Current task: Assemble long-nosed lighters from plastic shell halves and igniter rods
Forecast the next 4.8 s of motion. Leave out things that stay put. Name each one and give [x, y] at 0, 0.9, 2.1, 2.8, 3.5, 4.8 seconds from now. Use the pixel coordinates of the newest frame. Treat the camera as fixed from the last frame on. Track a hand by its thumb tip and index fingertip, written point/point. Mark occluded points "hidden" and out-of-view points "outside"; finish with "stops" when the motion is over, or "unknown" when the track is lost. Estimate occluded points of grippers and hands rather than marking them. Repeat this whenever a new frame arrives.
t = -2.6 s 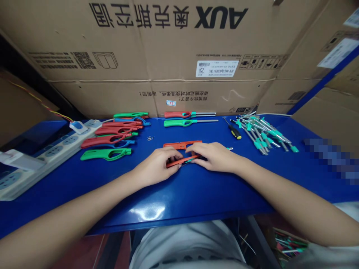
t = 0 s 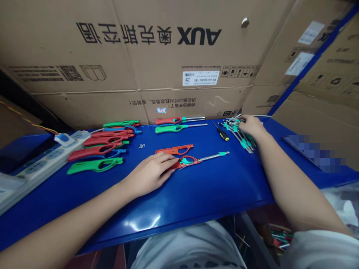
small clear lighter fuel tank: hidden [170, 145] [171, 156] [170, 155] [170, 158] [173, 161]
left hand: [172, 170]/[181, 163] [175, 152]/[172, 141] [175, 160]/[180, 154] [172, 159]/[172, 155] [174, 157]/[174, 159] [177, 161]/[178, 161]

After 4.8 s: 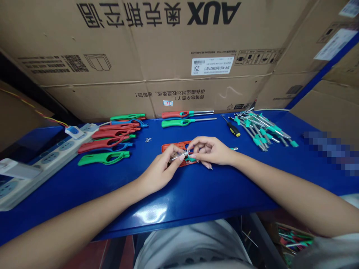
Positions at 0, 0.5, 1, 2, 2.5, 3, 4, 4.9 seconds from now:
right hand: [191, 157]/[188, 151] [191, 157]/[191, 151] [193, 153]/[192, 151] [191, 152]/[190, 156] [191, 152]/[190, 156] [191, 153]/[191, 156] [189, 154]/[190, 158] [187, 151]/[192, 155]

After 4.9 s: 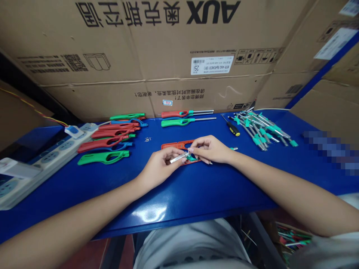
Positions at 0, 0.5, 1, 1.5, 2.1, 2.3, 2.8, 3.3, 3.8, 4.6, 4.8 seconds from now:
left hand: [188, 160]/[186, 156] [189, 158]/[185, 158] [188, 157]/[185, 157] [188, 158]/[185, 157] [188, 157]/[183, 156] [188, 157]/[184, 157] [185, 157]/[184, 156] [183, 164]/[181, 161] [180, 162]/[182, 161] [180, 163]/[182, 163] [180, 163]/[181, 165]
right hand: [187, 151]/[191, 154] [186, 152]/[191, 155] [186, 152]/[192, 156] [187, 151]/[191, 156] [186, 149]/[190, 155] [186, 150]/[191, 154] [187, 145]/[190, 152] [192, 136]/[190, 145] [189, 146]/[189, 152] [191, 156]/[187, 158] [192, 159]/[186, 160]

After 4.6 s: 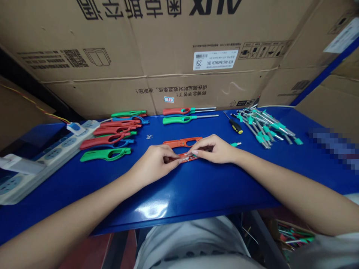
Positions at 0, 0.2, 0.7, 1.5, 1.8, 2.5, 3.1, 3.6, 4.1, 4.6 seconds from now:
left hand: [182, 161]/[184, 160] [182, 160]/[183, 162] [180, 161]/[182, 163] [180, 160]/[179, 162] [181, 160]/[180, 162] [180, 160]/[179, 162] [180, 161]/[179, 163] [184, 161]/[185, 157] [187, 167]/[197, 159] [185, 166]/[198, 159]
right hand: [193, 153]/[188, 155] [194, 156]/[188, 157] [193, 158]/[188, 158] [194, 156]/[189, 157] [194, 156]/[189, 157] [194, 156]/[190, 157] [195, 163]/[185, 161] [204, 156]/[200, 155] [202, 156]/[200, 158] [203, 156]/[200, 159]

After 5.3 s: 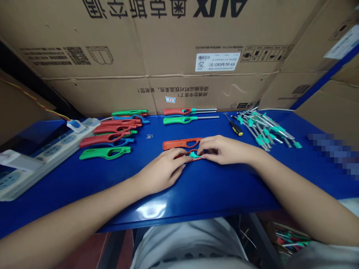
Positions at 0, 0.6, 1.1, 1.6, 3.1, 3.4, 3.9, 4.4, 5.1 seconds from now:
red plastic shell cover half: [182, 143] [182, 144] [185, 141] [186, 149] [186, 155] [186, 150] stops
left hand: [184, 165]/[195, 160] [183, 162]/[194, 159] [182, 157]/[189, 152] [176, 157]/[181, 148] [175, 162]/[178, 157] [179, 155]/[179, 151] [183, 159]/[181, 154] [181, 156]/[183, 148] [183, 159]/[185, 151]
right hand: [202, 157]/[198, 159] [201, 147]/[197, 148] [200, 143]/[200, 143] [196, 152]/[192, 142] [197, 160]/[190, 151] [197, 155]/[200, 154] [195, 153]/[193, 149] [199, 149]/[199, 151] [197, 153]/[192, 151]

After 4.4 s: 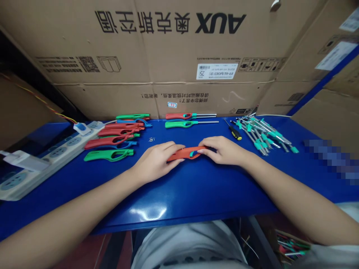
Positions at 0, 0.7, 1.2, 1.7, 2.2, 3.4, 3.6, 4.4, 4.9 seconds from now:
red lighter body with metal igniter rod: [187, 155] [187, 155] [188, 153] [186, 153] [176, 148] [183, 158] [184, 156] [187, 154] [187, 164]
red plastic shell cover half: [186, 153] [186, 154] [188, 152] [186, 152] [176, 147] [182, 158] [184, 155] [186, 153] [185, 163]
black and yellow screwdriver: [235, 133] [235, 133] [235, 133] [235, 133] [235, 133] [235, 133] [235, 133] [234, 122] [179, 146]
left hand: [182, 159]/[184, 151] [185, 161]/[187, 154] [183, 159]/[185, 154] [181, 159]/[181, 155] [174, 152]/[174, 149] [180, 161]/[184, 156] [182, 163]/[187, 151] [176, 162]/[180, 154] [181, 168]/[187, 161]
right hand: [200, 152]/[200, 154] [198, 155]/[193, 154] [197, 154]/[195, 152] [195, 155]/[192, 148] [209, 139]/[207, 137] [196, 157]/[200, 158] [199, 153]/[200, 153] [230, 124]/[228, 117] [179, 152]/[174, 145]

